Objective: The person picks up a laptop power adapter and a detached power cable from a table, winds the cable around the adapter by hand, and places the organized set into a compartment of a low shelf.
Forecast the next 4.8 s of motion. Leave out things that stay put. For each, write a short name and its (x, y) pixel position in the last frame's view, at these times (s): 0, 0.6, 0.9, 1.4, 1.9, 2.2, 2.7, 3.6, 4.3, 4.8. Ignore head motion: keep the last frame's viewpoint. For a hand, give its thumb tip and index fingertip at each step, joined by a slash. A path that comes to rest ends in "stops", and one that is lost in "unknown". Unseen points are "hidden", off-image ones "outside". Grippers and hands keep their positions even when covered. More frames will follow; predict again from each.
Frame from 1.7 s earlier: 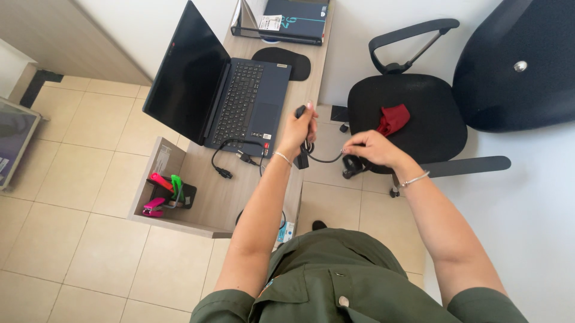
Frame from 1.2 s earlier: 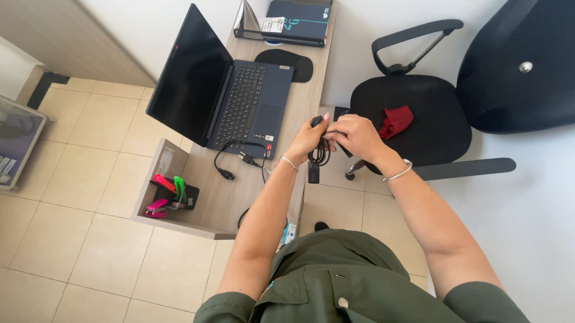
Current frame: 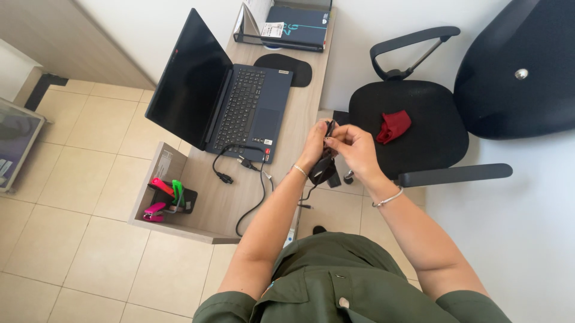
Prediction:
black laptop power adapter with cord: (323, 167) (321, 157) (316, 152) (311, 151) (316, 148) (315, 152) (314, 162) (328, 175) (327, 175) (323, 167)
left hand: (322, 121)/(337, 128) (320, 114)/(326, 113) (309, 103)/(317, 107) (300, 102)/(310, 109) (296, 98)/(307, 104) (295, 98)/(305, 105) (331, 116)/(334, 125) (346, 141)/(351, 141) (357, 145)/(353, 142) (337, 124)/(335, 131)
right hand: (325, 141)/(330, 135) (331, 148)/(324, 137) (327, 159)/(335, 139) (332, 176)/(334, 150) (334, 164)/(342, 145) (339, 170)/(332, 166) (340, 161)/(348, 159) (338, 156)/(358, 148) (351, 145)/(356, 140) (347, 141)/(343, 137)

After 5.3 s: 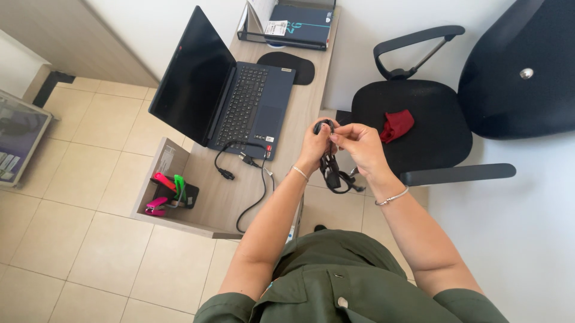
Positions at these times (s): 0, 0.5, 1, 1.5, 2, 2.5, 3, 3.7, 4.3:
black laptop power adapter with cord: (330, 165) (329, 160) (322, 154) (316, 149) (319, 147) (318, 147) (335, 149) (333, 147) (324, 135)
left hand: (327, 120)/(336, 124) (348, 134)/(344, 123) (321, 110)/(323, 124) (300, 103)/(309, 129) (293, 106)/(299, 115) (297, 107)/(300, 117) (330, 118)/(328, 125) (320, 112)/(325, 122) (293, 98)/(309, 123)
right hand: (332, 138)/(336, 132) (335, 135)/(355, 121) (344, 144)/(343, 120) (345, 167)/(338, 157) (330, 176)/(331, 166) (335, 189)/(334, 164) (380, 93)/(372, 65) (340, 117)/(343, 98) (322, 114)/(329, 106)

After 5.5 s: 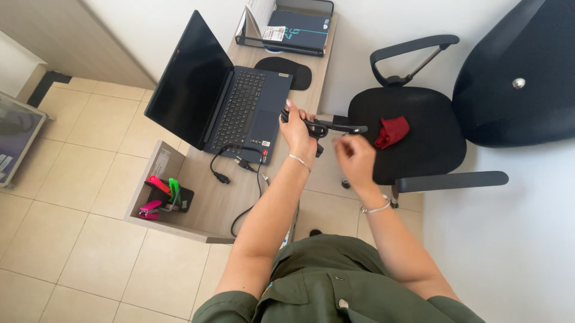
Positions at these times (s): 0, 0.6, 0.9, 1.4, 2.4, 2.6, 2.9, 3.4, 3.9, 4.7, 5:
black laptop power adapter with cord: (316, 130) (325, 131) (333, 135) (341, 143) (328, 149) (327, 151) (329, 152) (336, 155) (337, 154) stops
left hand: (286, 100)/(292, 112) (291, 100)/(305, 114) (302, 102)/(310, 117) (339, 116)/(337, 124) (330, 119)/(329, 129) (331, 124)/(329, 133) (329, 125)/(326, 134) (336, 133)/(333, 143) (337, 130)/(338, 141) (349, 132)/(343, 133) (351, 135)/(344, 130)
right hand: (337, 142)/(337, 141) (301, 163)/(297, 163) (310, 148)/(305, 151) (330, 153)/(323, 156) (342, 157)/(347, 151) (360, 146)/(349, 140) (388, 179)/(351, 127) (341, 140)/(344, 120) (342, 139)/(366, 117) (338, 160)/(338, 145) (341, 156)/(340, 144)

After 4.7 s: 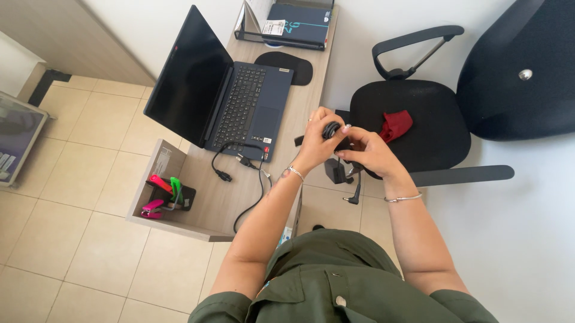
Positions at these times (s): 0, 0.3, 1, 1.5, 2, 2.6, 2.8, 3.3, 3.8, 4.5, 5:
black laptop power adapter with cord: (339, 149) (340, 149) (339, 143) (343, 146) (341, 146) (338, 138) (335, 137) (337, 139) (337, 142) (314, 141) (274, 159)
left hand: (349, 128)/(343, 130) (351, 131)/(344, 127) (340, 118)/(333, 120) (342, 128)/(338, 125) (348, 128)/(341, 127) (337, 113)/(334, 116) (332, 110)/(329, 113) (335, 115)/(332, 116) (337, 122)/(339, 118) (305, 118)/(312, 121) (263, 158)/(258, 155)
right hand: (338, 157)/(338, 141) (341, 153)/(339, 141) (340, 153)/(344, 148) (350, 131)/(352, 130) (347, 131)/(344, 127) (355, 149)/(343, 133) (348, 148)/(338, 140) (335, 144)/(332, 141) (336, 145)/(339, 134) (330, 143)/(328, 139) (283, 163)/(281, 142)

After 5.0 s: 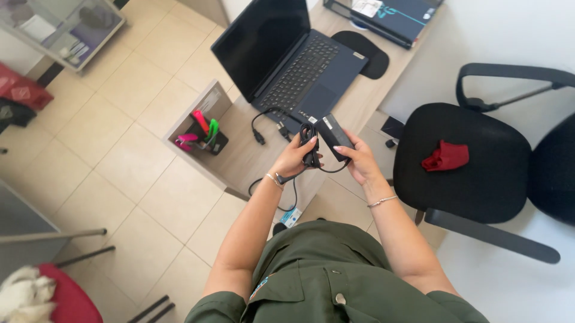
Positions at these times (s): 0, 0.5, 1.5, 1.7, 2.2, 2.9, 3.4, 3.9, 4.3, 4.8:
black laptop power adapter with cord: (323, 142) (279, 162) (250, 162) (255, 158) stops
black power cable with plug: (286, 135) (286, 135) (286, 135) (286, 135) (293, 152) (330, 132) (426, 147) (444, 164) (455, 160) (418, 173)
left hand: (317, 137)/(311, 132) (279, 167)/(263, 165) (247, 173)/(237, 174) (250, 181)/(238, 178) (285, 192)/(276, 184) (292, 136)/(265, 111) (360, 115)/(368, 111) (394, 106)/(395, 117) (392, 120)/(419, 126) (383, 113)/(431, 130)
right hand: (335, 150)/(340, 129) (282, 167)/(287, 151) (257, 162)/(255, 149) (268, 153)/(267, 148) (302, 159)/(300, 138) (333, 135)/(330, 122) (421, 150)/(453, 133) (442, 175)/(433, 170) (463, 164)/(444, 164) (419, 164)/(408, 173)

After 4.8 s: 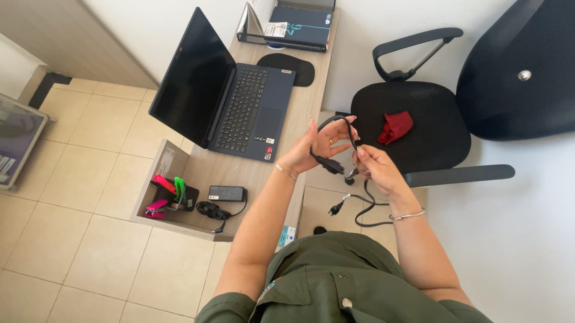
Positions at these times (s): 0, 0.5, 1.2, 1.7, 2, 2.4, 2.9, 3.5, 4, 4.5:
black power cable with plug: (358, 157) (346, 171) (331, 170) (349, 153) (347, 156) (344, 147) (345, 143) (336, 159) (322, 160) (321, 153)
left hand: (309, 119)/(354, 118) (332, 119)/(344, 131) (317, 113)/(308, 116) (358, 163)/(349, 148) (356, 167)/(351, 157) (328, 138)/(321, 130) (331, 132)/(335, 132) (347, 143)/(347, 132) (318, 126)/(326, 121) (320, 123)/(327, 120)
right hand: (359, 149)/(354, 160) (342, 160)/(343, 166) (335, 176)/(333, 179) (344, 170)/(348, 174) (346, 167)/(349, 160) (368, 152)/(358, 151) (354, 147)/(346, 143) (334, 156)/(336, 156) (332, 169)/(338, 167) (328, 162)/(336, 161)

